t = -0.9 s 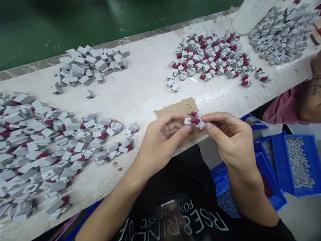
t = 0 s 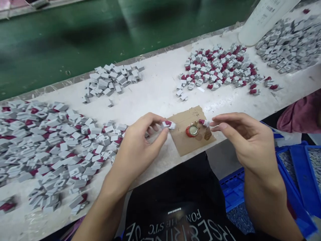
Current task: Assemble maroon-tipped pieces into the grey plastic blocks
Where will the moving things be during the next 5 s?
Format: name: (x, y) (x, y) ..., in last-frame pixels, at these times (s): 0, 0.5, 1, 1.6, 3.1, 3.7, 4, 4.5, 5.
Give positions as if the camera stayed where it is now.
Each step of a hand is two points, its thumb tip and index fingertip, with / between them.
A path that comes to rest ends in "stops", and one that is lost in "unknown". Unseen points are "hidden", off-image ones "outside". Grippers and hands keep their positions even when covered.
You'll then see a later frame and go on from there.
grey plastic block: (166, 125) (133, 119) (136, 122) stops
maroon-tipped piece: (171, 125) (136, 118) stops
grey plastic block: hidden hidden hidden (137, 110) (176, 135) (177, 135) (176, 134) (193, 129) (194, 131)
maroon-tipped piece: hidden (250, 92) (247, 94) (235, 95) (198, 132) (198, 131) (199, 131) (207, 129) (202, 132)
left hand: (167, 127)/(167, 125) (138, 119)/(136, 120) (116, 96)/(108, 92) (139, 112)/(138, 106) (179, 138)/(182, 133) (185, 139)/(181, 130) (184, 137)/(180, 133) (201, 131)/(198, 127) (201, 134)/(201, 129)
right hand: (215, 122)/(213, 119) (241, 99)/(243, 90) (241, 96)/(242, 92) (234, 100)/(231, 94) (202, 135)/(199, 132) (203, 134)/(199, 131) (202, 133)/(199, 131) (208, 130)/(208, 128) (203, 133)/(203, 130)

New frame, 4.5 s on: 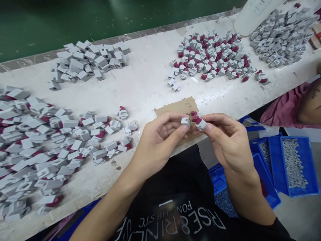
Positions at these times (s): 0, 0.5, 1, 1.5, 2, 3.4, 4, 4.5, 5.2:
grey plastic block: (186, 122) (187, 124) (176, 129) (131, 116) stops
maroon-tipped piece: (200, 123) (195, 125) (182, 130) (136, 115) stops
grey plastic block: hidden hidden hidden hidden hidden (161, 134) (167, 131) (172, 130) (175, 124)
maroon-tipped piece: hidden hidden hidden hidden (229, 94) (208, 96) (193, 122) (190, 124) (195, 123)
left hand: (194, 124)/(191, 120) (194, 127)/(194, 122) (179, 132)/(182, 131) (131, 110)/(127, 108) (84, 76)/(78, 70) (164, 130)/(159, 130) (174, 134)/(170, 130) (178, 134)/(175, 130) (181, 129)/(177, 124)
right hand: (202, 123)/(202, 120) (196, 126)/(196, 123) (190, 129)/(188, 124) (250, 84)/(249, 75) (231, 99)/(235, 94) (206, 101)/(207, 100) (198, 127)/(195, 129) (196, 126)/(191, 125) (198, 124)/(197, 122)

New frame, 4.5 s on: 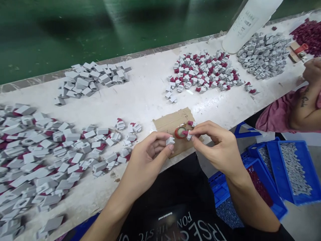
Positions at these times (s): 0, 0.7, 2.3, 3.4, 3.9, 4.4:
grey plastic block: (170, 141) (173, 136) hidden (143, 119) stops
maroon-tipped piece: (187, 135) (192, 133) hidden (147, 116) stops
grey plastic block: hidden hidden hidden (108, 109) (116, 100) (138, 116)
maroon-tipped piece: hidden hidden hidden (211, 121) (210, 122) (192, 133)
right hand: (193, 136)/(188, 136) (195, 134)/(194, 132) (223, 97)/(222, 92) (207, 123)/(213, 121) (211, 126)/(210, 125) (197, 137)/(194, 136)

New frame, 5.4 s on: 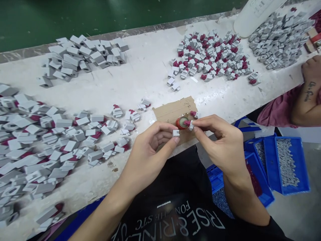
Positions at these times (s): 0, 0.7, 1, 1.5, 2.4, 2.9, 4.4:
grey plastic block: (176, 133) (189, 122) (189, 123) (184, 130) (144, 134) (144, 134) hidden
maroon-tipped piece: (189, 125) (203, 123) (199, 124) (191, 132) (145, 128) (145, 128) hidden
maroon-tipped piece: hidden hidden hidden hidden (227, 103) (218, 111) (189, 125)
left hand: (182, 137)/(179, 132) (199, 126)/(194, 121) (196, 126)/(193, 122) (189, 132)/(190, 128) (81, 88)/(72, 77) (66, 74)/(60, 76) (181, 140)/(178, 134)
right hand: (196, 127)/(190, 126) (205, 125)/(209, 121) (201, 127)/(202, 124) (194, 133)/(195, 129) (223, 107)/(233, 102) (219, 114)/(220, 115) (197, 128)/(193, 131)

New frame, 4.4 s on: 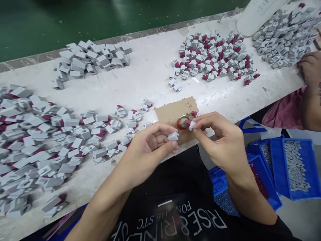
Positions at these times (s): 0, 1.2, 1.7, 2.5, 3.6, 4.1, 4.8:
grey plastic block: (173, 137) (185, 121) (187, 122) (168, 117) hidden hidden hidden
maroon-tipped piece: (190, 125) (200, 121) (195, 124) (176, 119) hidden hidden hidden
grey plastic block: hidden hidden hidden hidden (47, 96) (101, 117) (172, 144)
maroon-tipped piece: hidden hidden hidden hidden (237, 101) (222, 107) (221, 111)
left hand: (182, 139)/(179, 134) (198, 125)/(188, 121) (200, 128)/(193, 122) (177, 123)/(174, 119) (56, 94)/(55, 84) (62, 88)/(56, 89) (183, 147)/(182, 143)
right hand: (198, 128)/(194, 131) (201, 124)/(213, 126) (197, 127)/(203, 125) (223, 95)/(222, 89) (233, 104)/(237, 95) (221, 109)/(220, 106) (220, 115)/(217, 109)

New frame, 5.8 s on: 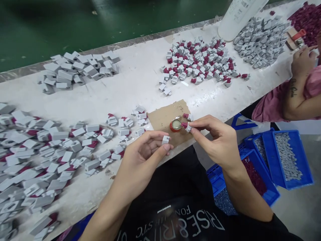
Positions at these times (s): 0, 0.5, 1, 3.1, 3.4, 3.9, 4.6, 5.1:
grey plastic block: (166, 140) (167, 139) (167, 137) (88, 117) stops
maroon-tipped piece: (186, 127) (183, 127) (182, 126) (90, 111) stops
grey plastic block: hidden hidden hidden hidden (40, 87) (62, 86) (146, 121) (162, 132)
maroon-tipped piece: hidden hidden hidden (223, 87) (206, 103) (205, 104) (182, 127) (183, 126)
left hand: (173, 142)/(170, 138) (173, 143)/(169, 139) (175, 141)/(170, 136) (80, 107)/(74, 109) (74, 92)/(55, 85) (86, 89)/(67, 89) (160, 126)/(151, 118) (168, 137)/(166, 131)
right hand: (192, 129)/(188, 129) (188, 128)/(182, 128) (189, 127)/(182, 127) (220, 92)/(220, 87) (209, 104)/(204, 102) (207, 107)/(204, 104) (186, 128)/(180, 126) (189, 129)/(183, 125)

